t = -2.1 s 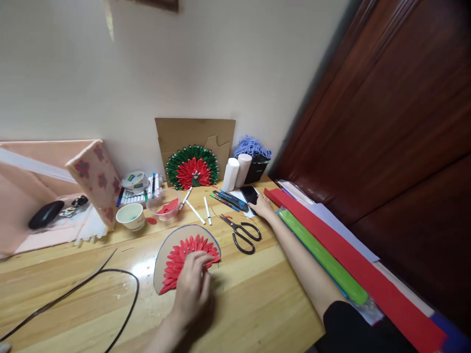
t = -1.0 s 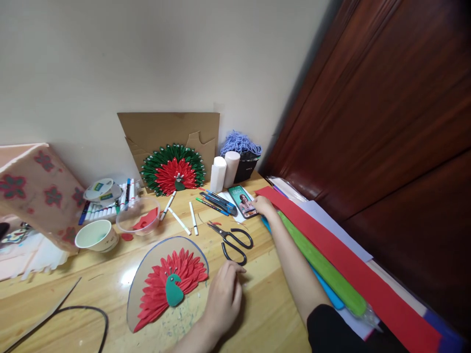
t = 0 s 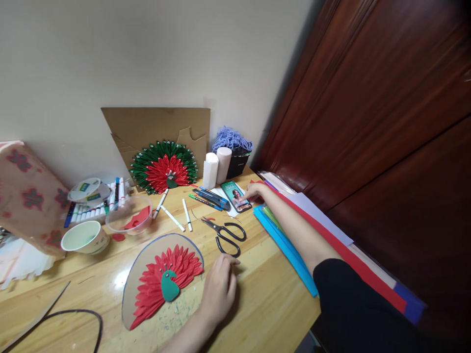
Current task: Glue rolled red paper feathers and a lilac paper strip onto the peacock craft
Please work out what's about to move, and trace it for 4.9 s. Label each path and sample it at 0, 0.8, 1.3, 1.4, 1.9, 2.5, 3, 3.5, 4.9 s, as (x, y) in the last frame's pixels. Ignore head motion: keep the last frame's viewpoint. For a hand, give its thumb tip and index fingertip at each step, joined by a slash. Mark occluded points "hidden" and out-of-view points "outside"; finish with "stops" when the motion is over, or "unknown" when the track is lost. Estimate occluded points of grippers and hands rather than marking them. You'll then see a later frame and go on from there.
white tissue roll: (210, 171) (210, 171) (210, 171) (210, 171) (205, 170) (196, 232) (187, 242) (166, 222) (177, 225)
white tissue sheet: hidden hidden hidden hidden hidden hidden (210, 236) (279, 238) (237, 199)
left hand: (230, 273)/(239, 268) (230, 274)/(239, 268) (229, 274)/(239, 269) (229, 276)/(239, 269) (228, 276)/(238, 269) (198, 233)/(197, 224) (186, 225)/(190, 225) (173, 206)/(162, 203) (187, 211)/(175, 206)
right hand: (238, 203)/(245, 198) (238, 204)/(245, 198) (236, 182)/(234, 181) (228, 182)/(228, 177) (203, 176)/(210, 171) (202, 225)/(193, 215) (216, 209)/(204, 207) (290, 220)/(270, 214) (227, 198)/(237, 192)

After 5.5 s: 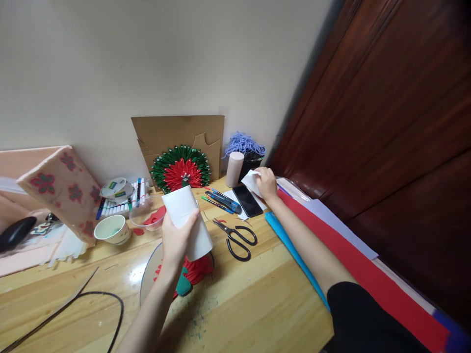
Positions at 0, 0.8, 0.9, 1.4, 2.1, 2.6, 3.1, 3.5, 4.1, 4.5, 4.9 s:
white tissue roll: (188, 223) (190, 223) (190, 223) (192, 223) (191, 224) (190, 222) (191, 224) (190, 223) (204, 189) (220, 172) (222, 174)
white tissue sheet: (252, 182) (251, 193) (253, 196) (256, 198) (251, 198) (252, 192) (251, 195) stops
bunch of blue pens and craft knives: (224, 202) (224, 202) (224, 202) (224, 202) (224, 202) (224, 202) (224, 202) (218, 202) (215, 221) (212, 214) (212, 214)
left hand: (198, 210)/(187, 204) (201, 211)/(190, 205) (200, 211)/(189, 205) (203, 212)/(193, 206) (201, 212)/(190, 206) (200, 212)/(189, 206) (202, 213)/(191, 206) (202, 213)/(191, 205) (211, 185)/(203, 180) (226, 173)/(218, 168) (228, 175)/(220, 176)
right hand: (257, 175)/(254, 172) (231, 199)/(229, 192) (235, 201)/(232, 195) (239, 197)/(236, 192) (240, 199)/(239, 190) (238, 194)/(239, 186) (241, 194)/(244, 187) (233, 198)/(233, 198) (219, 207)/(218, 205) (232, 196)/(231, 204) (246, 198)/(244, 204)

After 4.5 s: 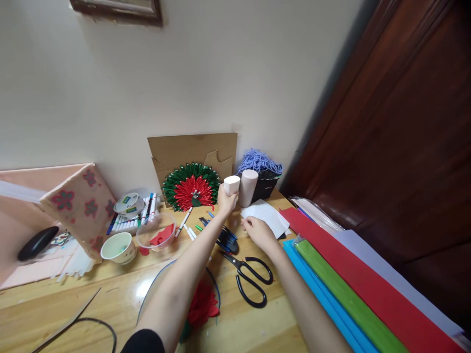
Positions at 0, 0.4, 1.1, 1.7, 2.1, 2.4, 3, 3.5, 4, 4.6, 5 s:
red peacock craft on cardboard semicircle: (196, 297) (196, 297) (196, 297) (196, 297) (185, 297) (170, 296) (157, 230) (168, 283) (169, 302) stops
green crepe paper pack: (353, 297) (353, 297) (353, 297) (353, 297) (353, 297) (353, 297) (353, 297) (353, 297) (353, 297) (355, 295) (405, 304)
blue crepe paper: (327, 296) (327, 296) (327, 296) (327, 296) (327, 296) (327, 296) (327, 296) (327, 296) (327, 296) (340, 307) (346, 313)
left hand: (238, 192)/(230, 186) (240, 195)/(231, 194) (209, 227)/(208, 221) (103, 341)/(115, 329) (130, 333)/(137, 318) (125, 323)/(129, 329) (102, 244)/(113, 250) (138, 285)/(130, 284) (164, 276)/(158, 281) unknown
right hand: (244, 220)/(243, 228) (260, 222)/(258, 229) (240, 243)/(240, 245) (195, 241)/(190, 242) (214, 293)/(214, 286) (204, 288)/(205, 280) (183, 229)/(187, 238) (215, 244)/(221, 252) (309, 280)/(305, 276) (371, 326)/(368, 303) (425, 322)/(405, 302)

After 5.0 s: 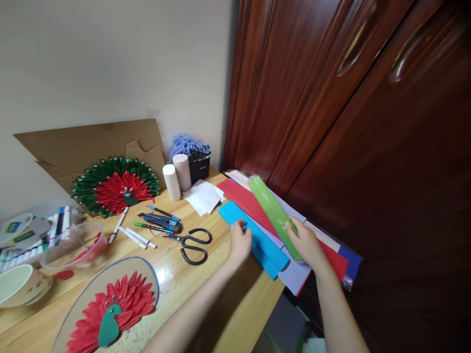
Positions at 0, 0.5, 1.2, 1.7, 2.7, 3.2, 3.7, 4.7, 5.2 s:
green crepe paper pack: (276, 218) (272, 224) (276, 211) (248, 233) (245, 229) (253, 227) (244, 232) (210, 251) (210, 251)
pleated lilac crepe paper: (291, 209) (291, 209) (291, 209) (291, 209) (277, 218) (306, 185) (262, 208) outside outside
blue crepe paper: (255, 239) (255, 239) (252, 241) (254, 239) (261, 242) (242, 229) (243, 234) stops
red crepe paper: (258, 209) (258, 209) (258, 209) (258, 209) (312, 251) (218, 217) stops
left hand: (248, 229)/(245, 221) (251, 233)/(244, 226) (246, 234)/(246, 237) (251, 226)/(249, 229) (247, 224)/(244, 223) (254, 220)/(253, 219) (273, 222)/(266, 212) (42, 268)/(82, 249) outside
right hand: (286, 223)/(281, 217) (281, 225)/(276, 220) (285, 212)/(279, 207) (258, 226)/(250, 224) (292, 205)/(288, 208) (364, 187)/(351, 191) (303, 192)/(294, 192) (92, 245)/(101, 248) (131, 213)/(132, 217)

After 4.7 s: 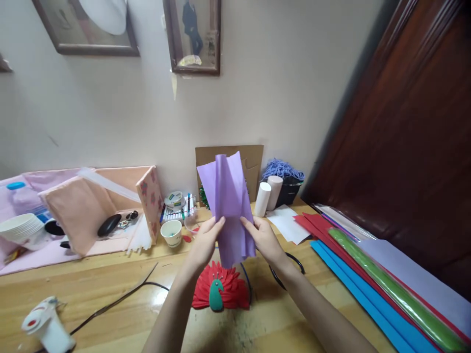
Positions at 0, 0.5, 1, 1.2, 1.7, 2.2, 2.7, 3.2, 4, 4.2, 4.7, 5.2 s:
pleated lilac crepe paper: (228, 206) (212, 215) (210, 215) (215, 219) (239, 229) (234, 228) (230, 223) (229, 229) (233, 208) (232, 218) (232, 219) (237, 230)
left hand: (228, 218)/(234, 218) (177, 211)/(176, 212) (166, 213)/(165, 219) (170, 212)/(171, 218) (234, 223)/(236, 218) (234, 220)/(231, 219) (224, 222)/(221, 220) (218, 222)/(216, 221) (212, 226)/(220, 223) (215, 220)/(218, 215) (199, 210)/(207, 212) (206, 212)/(212, 219)
right hand: (240, 218)/(237, 223) (252, 207)/(250, 210) (255, 203)/(252, 205) (256, 204)/(256, 205) (239, 217)/(236, 220) (236, 222)/(229, 226) (238, 224)/(233, 215) (240, 222)/(235, 210) (240, 230)/(241, 222) (240, 228)/(242, 225) (241, 221)/(242, 220) (247, 215)/(245, 207)

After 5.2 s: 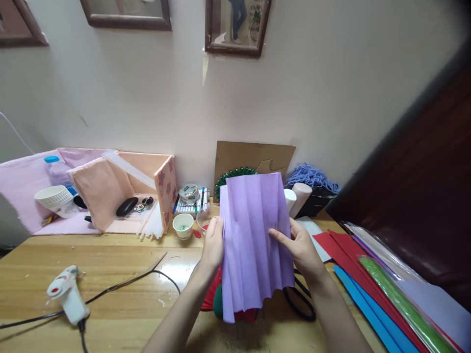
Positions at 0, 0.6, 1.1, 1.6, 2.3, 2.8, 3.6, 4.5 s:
pleated lilac crepe paper: (254, 240) (254, 232) (251, 234) (254, 239) (257, 245) (256, 238) (262, 234) (267, 247)
left hand: (224, 215)/(228, 224) (221, 217)/(219, 204) (220, 217)/(213, 206) (244, 227)/(242, 220) (241, 226)/(243, 224) (242, 231)/(241, 242) (237, 241)/(250, 240) (255, 243)/(257, 229)
right hand: (270, 228)/(268, 217) (271, 225)/(269, 216) (270, 224)/(269, 214) (263, 231)/(261, 221) (270, 233)/(264, 226) (274, 226)/(299, 196) (294, 224)/(297, 223) (293, 235)/(296, 217)

